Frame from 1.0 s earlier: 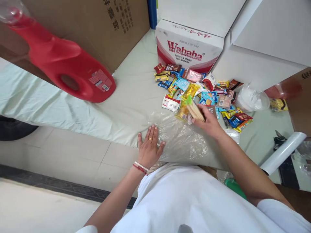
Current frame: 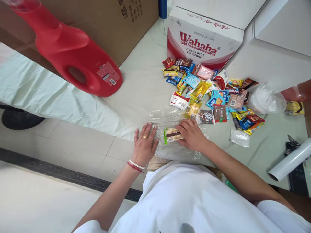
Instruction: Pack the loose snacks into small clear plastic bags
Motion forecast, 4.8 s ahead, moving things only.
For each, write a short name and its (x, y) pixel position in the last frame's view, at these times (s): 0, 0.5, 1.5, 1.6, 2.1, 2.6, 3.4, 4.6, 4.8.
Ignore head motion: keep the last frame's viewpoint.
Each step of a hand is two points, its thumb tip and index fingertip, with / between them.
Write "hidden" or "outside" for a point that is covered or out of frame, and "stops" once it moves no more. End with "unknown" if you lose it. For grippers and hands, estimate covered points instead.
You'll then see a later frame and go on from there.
green-edged cracker packet: (174, 135) (177, 132) (177, 132) (177, 132) (177, 129) (177, 130) (181, 131) stops
small clear plastic bag: (177, 135) (179, 136) (174, 125) (174, 125) (176, 130) (178, 130) (188, 132) (185, 131) (182, 131)
left hand: (156, 139)/(156, 127) (155, 155)/(161, 156) (160, 125)/(146, 112) (160, 125)/(151, 116) (150, 127)/(154, 125) (151, 125)/(154, 131) (177, 134)/(180, 128) (175, 129)/(169, 125) (178, 130)/(173, 128)
right hand: (178, 140)/(175, 128) (204, 157)/(199, 156) (175, 112)/(172, 111) (175, 113)/(172, 114) (179, 141)/(172, 138) (176, 140)/(168, 131) (208, 138)/(206, 135) (203, 134)/(203, 133) (191, 132)/(187, 132)

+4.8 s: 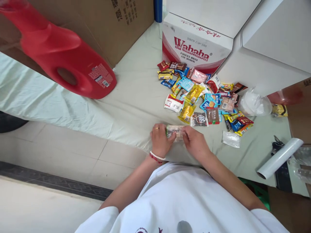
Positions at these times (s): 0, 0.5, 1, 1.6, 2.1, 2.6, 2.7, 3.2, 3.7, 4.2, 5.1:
green-edged cracker packet: (175, 133) (190, 134) (285, 122) (274, 103) (286, 102) stops
small clear plastic bag: (176, 133) (189, 136) (287, 122) (275, 103) (286, 102) stops
small clear plastic bag: (231, 139) (231, 139) (231, 139) (231, 139) (231, 139) (228, 131) (220, 134) (208, 135) (213, 135) (207, 134) (198, 129)
left hand: (173, 132)/(168, 130) (192, 157)/(195, 147) (158, 137)/(155, 133) (160, 137)/(163, 136) (160, 137)/(161, 136) (180, 139)/(181, 138) (198, 142)/(198, 141) (208, 134)/(204, 139) (206, 132)/(200, 135) (205, 131)/(201, 137) unknown
right hand: (186, 134)/(182, 134) (194, 142)/(191, 139) (288, 126)/(295, 126) (276, 102)/(271, 102) (279, 112)/(271, 116) (230, 135)/(228, 137) (222, 135)/(220, 138) (218, 143)/(215, 141) (228, 135)/(225, 137) (210, 136)/(207, 136) (226, 141)/(224, 144)

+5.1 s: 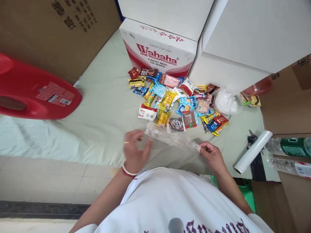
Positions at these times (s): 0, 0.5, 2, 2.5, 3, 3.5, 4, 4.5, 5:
small clear plastic bag: (173, 137) (184, 144) (179, 141) (179, 144) (180, 144) (172, 148) (172, 139) (186, 140) (183, 153)
right hand: (198, 148)/(199, 149) (210, 147)/(209, 149) (191, 134)/(190, 136) (182, 135)/(180, 133) (185, 136)/(183, 136) (199, 129)/(199, 130) (189, 135)/(195, 125) (203, 150)/(204, 145) (204, 152)/(204, 147)

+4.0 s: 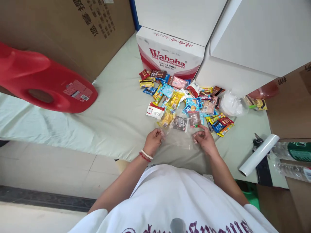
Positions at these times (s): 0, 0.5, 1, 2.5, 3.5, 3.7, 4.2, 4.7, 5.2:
small clear plastic bag: (179, 136) (193, 138) (191, 151) (191, 137) (180, 145) (174, 145) stops
yellow snack packet: (166, 118) (166, 118) (166, 118) (166, 118) (166, 118) (166, 118) (168, 121) (188, 118) (171, 142)
yellow snack packet: (174, 101) (174, 101) (174, 101) (174, 101) (174, 101) (174, 101) (174, 101) (174, 101) (183, 101)
left hand: (166, 132)/(163, 135) (176, 132)/(168, 125) (170, 140)/(164, 132) (180, 146)/(180, 146) (165, 149)/(165, 133) (163, 155)/(160, 135) (156, 149)/(156, 133) (156, 148)/(156, 135) (152, 147)/(153, 135)
right hand: (195, 133)/(200, 125) (208, 149)/(209, 145) (208, 152)/(208, 147) (176, 136)/(173, 120) (175, 146)/(173, 127) (181, 135)/(176, 129) (172, 120)/(164, 117) (187, 125)/(186, 114) (186, 109)/(183, 97)

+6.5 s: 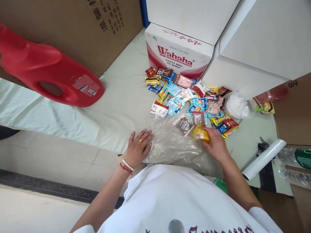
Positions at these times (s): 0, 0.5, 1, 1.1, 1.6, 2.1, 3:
small clear plastic bag: (174, 142) (174, 142) (174, 142) (174, 142) (177, 138) (175, 134) (169, 138)
yellow snack packet: (201, 134) (175, 141) (175, 139) (175, 139) (175, 139) (177, 139) (173, 139)
yellow snack packet: (203, 134) (178, 139) (214, 134) (216, 142) (222, 139) stops
left hand: (150, 144)/(155, 137) (149, 145)/(153, 136) (146, 162)/(157, 155) (148, 161)/(155, 159) (156, 129)/(156, 129) (166, 142)/(170, 137) (139, 132)/(141, 126)
right hand: (202, 139)/(200, 129) (181, 145)/(175, 135) (211, 139)/(217, 129) (211, 149)/(215, 136) (200, 137)/(200, 141) (180, 119)/(180, 111) (181, 148)/(171, 144)

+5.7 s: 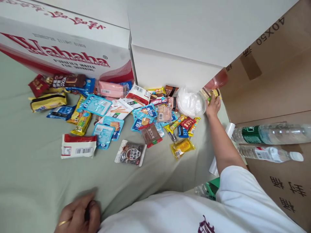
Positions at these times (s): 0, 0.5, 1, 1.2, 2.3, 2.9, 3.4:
small clear plastic bag: (214, 97) (212, 93) hidden hidden (209, 115) stops
yellow snack packet: (214, 97) (212, 91) hidden hidden (209, 115) stops
small clear plastic bag: hidden hidden hidden (192, 104) (141, 177) (125, 181) (125, 189)
right hand: (207, 99)/(215, 94) (210, 90)/(214, 88) (204, 105)/(203, 103) (193, 103)/(196, 104) (145, 185)/(151, 185) (137, 191)/(132, 190) (147, 165)/(151, 163)

